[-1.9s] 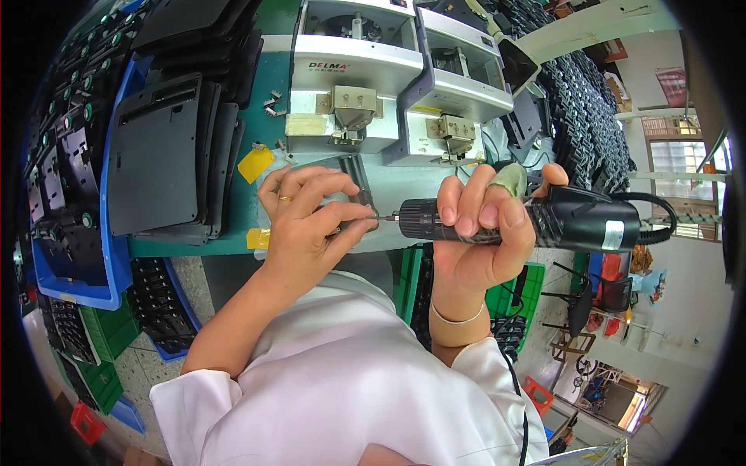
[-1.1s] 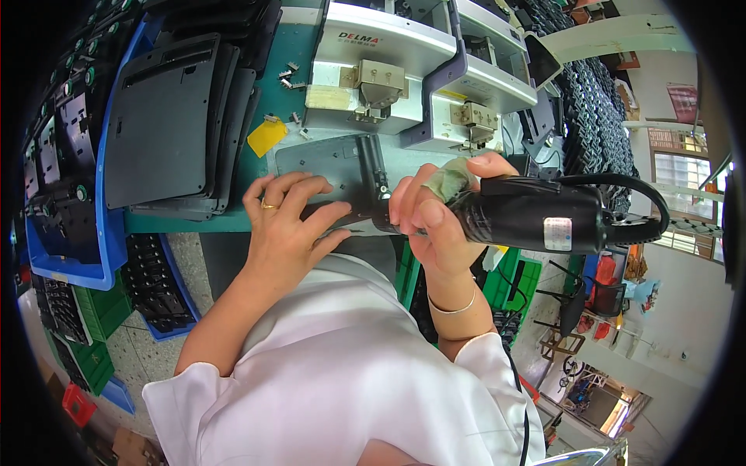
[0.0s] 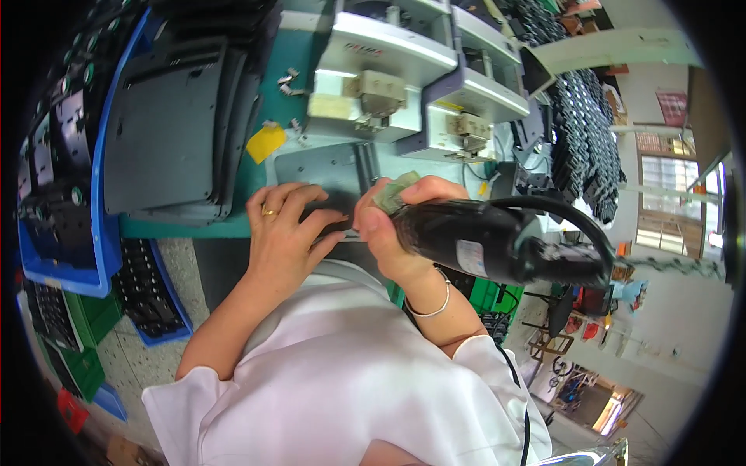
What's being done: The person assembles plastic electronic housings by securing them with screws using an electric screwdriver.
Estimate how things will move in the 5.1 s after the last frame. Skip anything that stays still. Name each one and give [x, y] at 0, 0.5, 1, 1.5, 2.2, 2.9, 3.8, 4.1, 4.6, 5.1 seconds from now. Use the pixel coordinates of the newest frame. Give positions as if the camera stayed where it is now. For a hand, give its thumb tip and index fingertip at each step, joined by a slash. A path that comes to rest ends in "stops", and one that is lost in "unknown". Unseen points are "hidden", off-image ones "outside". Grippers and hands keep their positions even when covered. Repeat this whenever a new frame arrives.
black electric screwdriver: [449, 235] [576, 221] [568, 200] [582, 173] [450, 235] [435, 240] [527, 186] [324, 132] [361, 128] [488, 164]
black plastic housing with round fitting: [326, 181] [326, 186] [324, 184] [326, 185] [329, 188] [331, 187] [130, 141] [157, 104] [174, 115] [171, 121]
left hand: [336, 238]/[337, 220] [331, 240]/[326, 222] [329, 240]/[326, 220] [329, 239]/[327, 218] [334, 240]/[333, 220] [326, 239]/[316, 187] [170, 224]/[68, 173] [181, 154]/[105, 130] [201, 184]/[108, 127] unknown
right hand: [358, 213]/[407, 192] [553, 182]/[593, 177] [536, 153]/[575, 153] [544, 145]/[574, 124] [367, 225]/[415, 185] [353, 209]/[401, 199] [497, 174]/[519, 129] [270, 212]/[266, 90] [275, 195]/[289, 74] [428, 173]/[446, 103]

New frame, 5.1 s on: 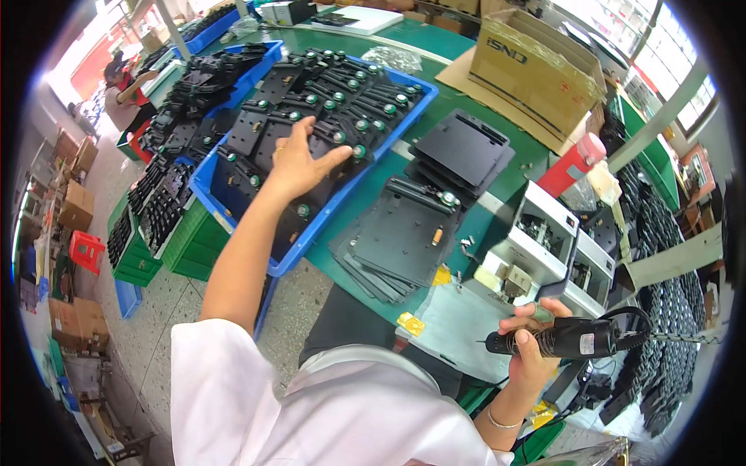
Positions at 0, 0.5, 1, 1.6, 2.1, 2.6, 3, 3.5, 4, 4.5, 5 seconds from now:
black electric screwdriver: [554, 340] [583, 344] [582, 325] [586, 294] [587, 298] [556, 364] [552, 363] [539, 367] [572, 354] [579, 325] [583, 308]
black plastic housing with round fitting: [321, 157] [302, 158] [295, 116] [420, 362] [451, 328] [448, 324] stops
left hand: [347, 156]/[308, 120] [328, 138]/[294, 110] [315, 119]/[289, 82] [399, 397]/[430, 346] [452, 363]/[485, 327] [443, 361]/[463, 359] stops
right hand: [520, 334]/[547, 298] [561, 333]/[585, 306] [553, 291]/[589, 283] [541, 266]/[571, 254] [548, 279]/[575, 258] [529, 346]/[561, 326] [517, 344]/[551, 331] [508, 342]/[539, 344] [551, 326]/[592, 306] [555, 288]/[592, 279] [541, 288]/[574, 270]

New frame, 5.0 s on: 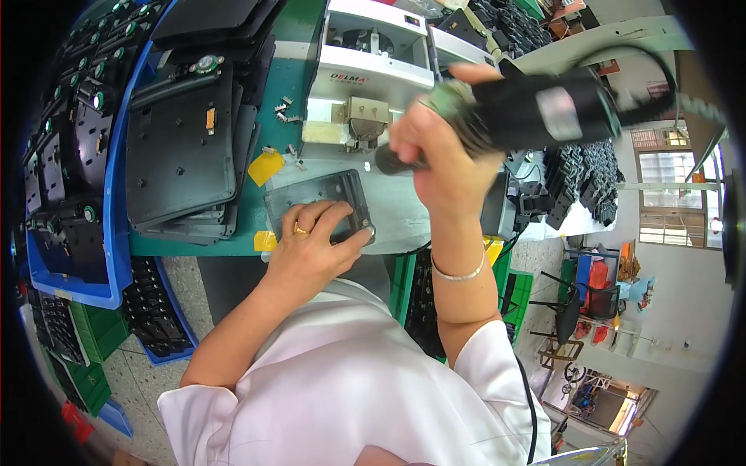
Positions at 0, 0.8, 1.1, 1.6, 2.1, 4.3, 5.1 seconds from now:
black electric screwdriver: [495, 116] [480, 227] [474, 261] [467, 266] [469, 281] [441, 239] [485, 241]
left hand: [348, 255]/[363, 238] [349, 260]/[362, 238] [351, 260]/[363, 238] [348, 257]/[361, 240] [349, 255]/[363, 235] [313, 266]/[329, 249] [325, 263]/[321, 248]
right hand: [410, 108]/[453, 67] [411, 221]/[450, 178] [407, 242]/[458, 219] [411, 242]/[470, 223] [403, 256]/[458, 241] [363, 230]/[405, 197] [421, 228]/[467, 195]

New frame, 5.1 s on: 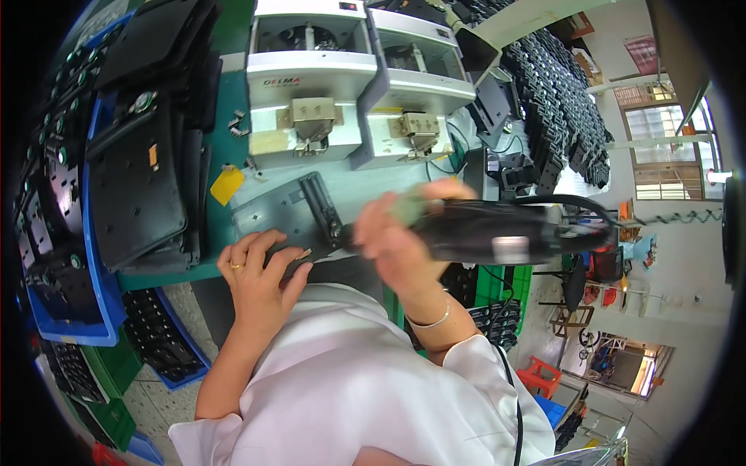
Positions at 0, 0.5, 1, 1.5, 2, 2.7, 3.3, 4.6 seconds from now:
black electric screwdriver: [455, 231] [539, 175] [534, 147] [456, 226] [389, 259] [368, 263] [507, 219] [427, 188]
black plastic housing with round fitting: [287, 221] [285, 221] [284, 222] [297, 217] [303, 218] [303, 212] [309, 229] [146, 158]
dark gray slotted cover plate: [146, 41] [146, 41] [146, 41] [146, 41] [146, 41] [146, 41] [146, 41] [86, 175]
right hand: [382, 225]/[428, 183] [509, 140]/[546, 124] [489, 117]/[527, 100] [410, 226]/[451, 164] [316, 259]/[359, 211] [302, 243]/[331, 221] [490, 204]/[515, 166] [347, 205]/[370, 144]

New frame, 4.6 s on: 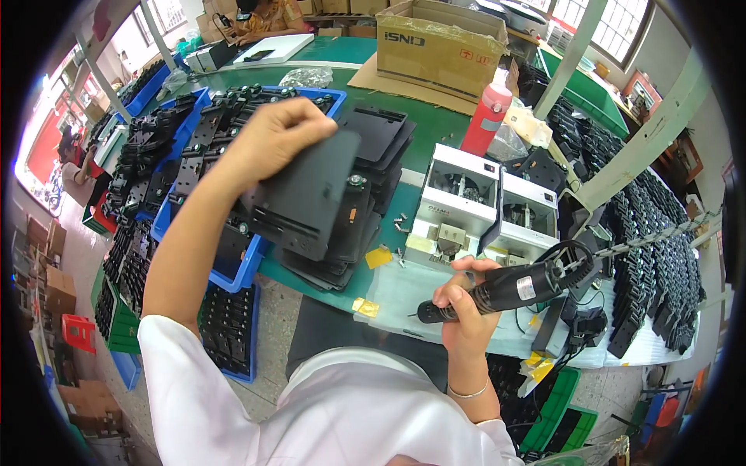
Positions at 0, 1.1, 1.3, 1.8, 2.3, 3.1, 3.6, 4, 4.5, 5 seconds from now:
black electric screwdriver: [495, 294] [528, 311] [518, 305] [536, 317] stops
dark gray slotted cover plate: [303, 192] [332, 220] [332, 220] [332, 215] [324, 212] [329, 223] [314, 196] [312, 217] [334, 287] [399, 295]
left hand: [328, 125]/[322, 135] [227, 225]/[209, 203] [253, 230]/[242, 196] [307, 191]/[311, 188] [315, 196]/[320, 217] [298, 204]/[308, 212] [284, 191]/[292, 199] [280, 212]/[294, 190] [297, 276]/[304, 223] [290, 232]/[292, 193]
right hand: [450, 292]/[476, 263] [506, 303]/[527, 281] [492, 302]/[522, 278] [393, 312]/[402, 292] [365, 252]/[367, 255] [336, 256]/[360, 243] [294, 236]/[331, 216] [286, 237]/[320, 214] [330, 324]/[376, 289] [403, 309]/[420, 282]

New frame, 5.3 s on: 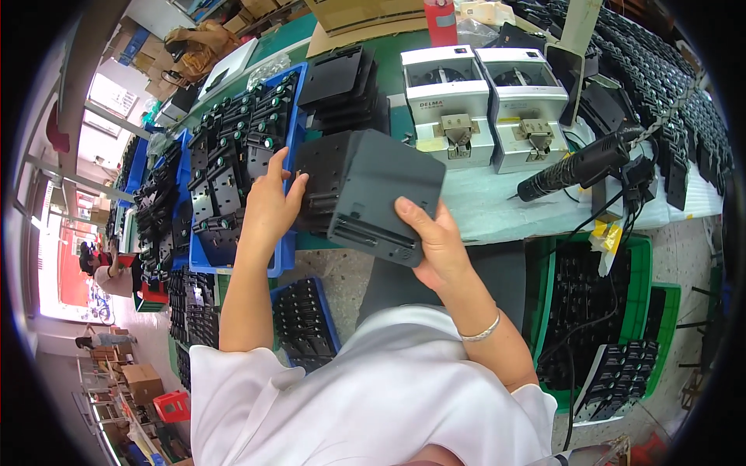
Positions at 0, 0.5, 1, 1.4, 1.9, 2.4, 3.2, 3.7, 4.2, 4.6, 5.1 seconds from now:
dark gray slotted cover plate: [387, 198] [348, 198] [343, 201] [337, 192] [410, 197] [518, 302] [561, 401] [549, 396] [546, 387] [557, 374] [550, 381]
stack of dark plastic housing plates: [321, 181] hidden hidden hidden hidden [377, 210] [393, 221] [385, 217] [378, 218] [403, 218] [383, 210]
left hand: [303, 180]/[284, 149] [303, 182]/[278, 147] [306, 184]/[287, 160] [293, 175]/[267, 153] [333, 216]/[318, 172] [379, 255]/[370, 225] [412, 269]/[407, 223] [403, 266]/[399, 216] [392, 261]/[394, 209] [423, 273]/[420, 218] [402, 260]/[401, 207]
right hand: [403, 199]/[401, 178] [357, 198]/[364, 178] [342, 207]/[359, 177] [337, 200]/[355, 169] [416, 217]/[434, 178] [526, 303]/[514, 270] [567, 398]/[581, 405] [540, 391]/[554, 399] [539, 387]/[557, 394] [539, 375]/[541, 376] [528, 385]/[540, 379]

